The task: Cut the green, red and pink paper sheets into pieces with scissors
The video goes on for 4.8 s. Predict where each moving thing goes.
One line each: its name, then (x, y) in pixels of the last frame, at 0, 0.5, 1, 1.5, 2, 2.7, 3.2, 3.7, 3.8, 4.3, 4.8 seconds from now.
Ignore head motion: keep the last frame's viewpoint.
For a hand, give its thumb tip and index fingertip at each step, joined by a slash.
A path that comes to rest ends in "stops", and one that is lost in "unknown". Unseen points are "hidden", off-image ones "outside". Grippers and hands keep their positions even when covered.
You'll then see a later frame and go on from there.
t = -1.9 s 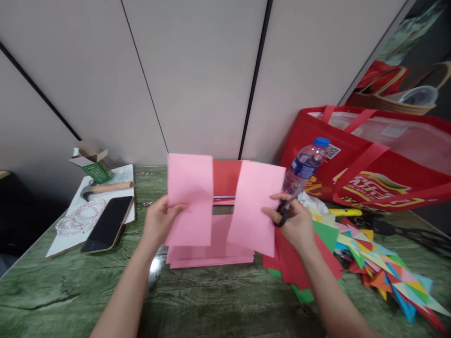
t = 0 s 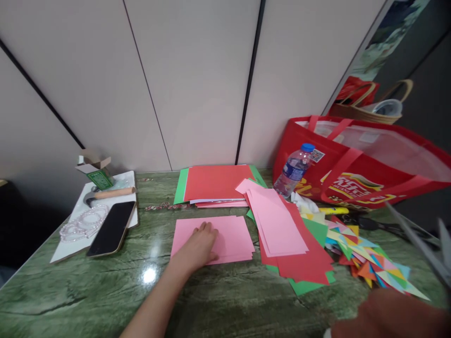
black-handled scissors: hidden hidden hidden (250, 218) (243, 222) (241, 219) (256, 211) (272, 206) (272, 206) (271, 205) (230, 236)
creased pink paper sheet: (220, 237) (219, 233) (210, 200) (211, 205) (211, 211) (215, 210) (224, 210) (223, 204) (222, 202) (210, 179) (197, 166)
left hand: (214, 258)/(219, 239) (212, 253)/(221, 247) (199, 206)/(204, 203) (203, 202)/(203, 196) (178, 218)/(217, 213) (201, 205)/(206, 201) (201, 204)/(199, 195) (195, 204)/(194, 206) (194, 203)/(195, 202) (195, 202)/(196, 201) (187, 197)/(186, 197)

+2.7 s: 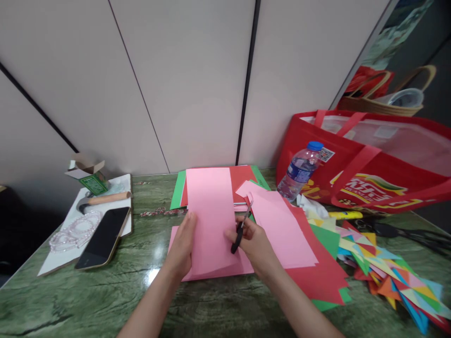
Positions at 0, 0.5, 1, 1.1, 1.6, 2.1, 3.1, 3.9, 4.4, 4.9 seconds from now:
black-handled scissors: (240, 230) (257, 220) (275, 214) (275, 214) (274, 213) (227, 251) (233, 249) stops
creased pink paper sheet: (211, 220) (221, 219) (220, 213) (219, 210) (205, 185) (190, 171) (207, 178) stops
left hand: (195, 214)/(202, 208) (194, 214)/(194, 203) (189, 214)/(188, 215) (187, 213)/(189, 210) (188, 211)/(190, 210) (178, 207)/(178, 206) (193, 212)/(194, 216) (191, 213)/(193, 216) (192, 213)/(194, 219) (192, 214)/(192, 221)
right hand: (225, 233)/(230, 222) (242, 218)/(247, 212) (259, 210)/(266, 204) (260, 210)/(266, 203) (256, 210)/(261, 199) (209, 270)/(215, 245) (219, 260)/(221, 243) (219, 264)/(221, 244) (218, 263)/(220, 245) (217, 267)/(221, 249)

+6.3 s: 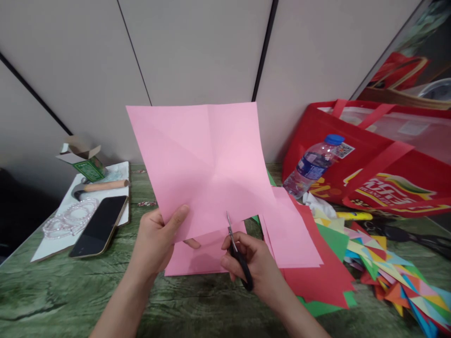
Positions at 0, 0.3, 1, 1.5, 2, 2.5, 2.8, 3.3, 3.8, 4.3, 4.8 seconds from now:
creased pink paper sheet: (211, 170) (211, 170) (226, 175) (225, 176) (225, 175) (225, 172) (224, 175) (223, 182) (230, 186) stops
left hand: (192, 209)/(193, 215) (193, 209)/(194, 216) (199, 214)/(202, 231) (198, 214)/(202, 231) (197, 214)/(201, 232) (198, 213)/(200, 231) (198, 214)/(201, 232) (197, 214)/(197, 220) (206, 219)/(207, 237) (207, 219)/(208, 238) (206, 219)/(205, 236)
right hand: (216, 260)/(224, 253) (216, 262)/(225, 254) (217, 263)/(225, 245) (218, 261)/(226, 248) (219, 261)/(228, 248) (219, 257)/(228, 246) (219, 256)/(228, 248) (218, 255)/(225, 246) (221, 253)/(220, 233) (221, 252)/(221, 243) (222, 252)/(225, 251)

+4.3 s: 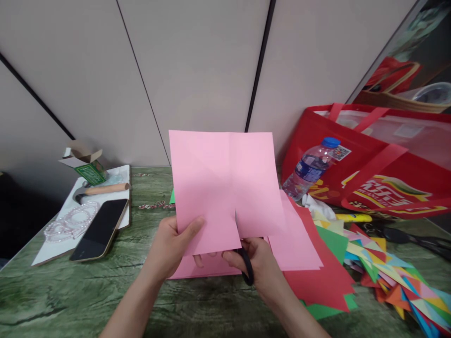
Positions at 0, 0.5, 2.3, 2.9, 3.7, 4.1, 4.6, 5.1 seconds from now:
black-handled scissors: (242, 253) (243, 252) hidden (237, 263) (240, 257) stops
creased pink paper sheet: (228, 191) (228, 191) (215, 220) (214, 214) stops
left hand: (207, 222)/(208, 241) (207, 221)/(205, 239) (190, 223)/(194, 221) (193, 223)/(195, 225) (196, 225)/(196, 228) stops

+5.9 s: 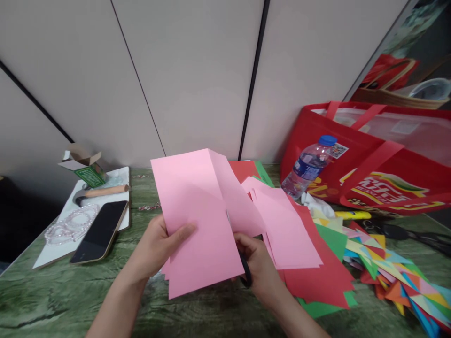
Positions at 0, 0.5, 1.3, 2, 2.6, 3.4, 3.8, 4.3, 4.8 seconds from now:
creased pink paper sheet: (214, 214) (222, 220) (222, 220) (222, 220) (222, 220) (216, 221) (219, 229) stops
left hand: (195, 226)/(196, 227) (203, 232)/(202, 234) (202, 232)/(201, 235) (202, 233)/(200, 234) (202, 232)/(201, 232) (187, 214)/(188, 220) (194, 217)/(192, 226) (193, 218)/(190, 228) (193, 218)/(186, 232)
right hand: (222, 259)/(222, 249) (223, 255)/(223, 234) (220, 258)/(225, 242) (220, 255)/(223, 242) (220, 254)/(222, 241) (222, 266)/(221, 253) (223, 264)/(222, 244) stops

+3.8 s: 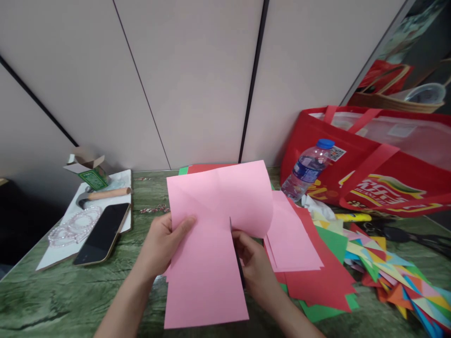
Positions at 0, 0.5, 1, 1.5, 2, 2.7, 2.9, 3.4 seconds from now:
black-handled scissors: (237, 255) (238, 255) (239, 255) (239, 255) (239, 255) (236, 241) (235, 239) (234, 234)
left hand: (195, 218)/(194, 228) (195, 219)/(192, 230) (195, 219)/(188, 233) (195, 220)/(187, 234) (194, 220)/(186, 234) (194, 221)/(188, 232) stops

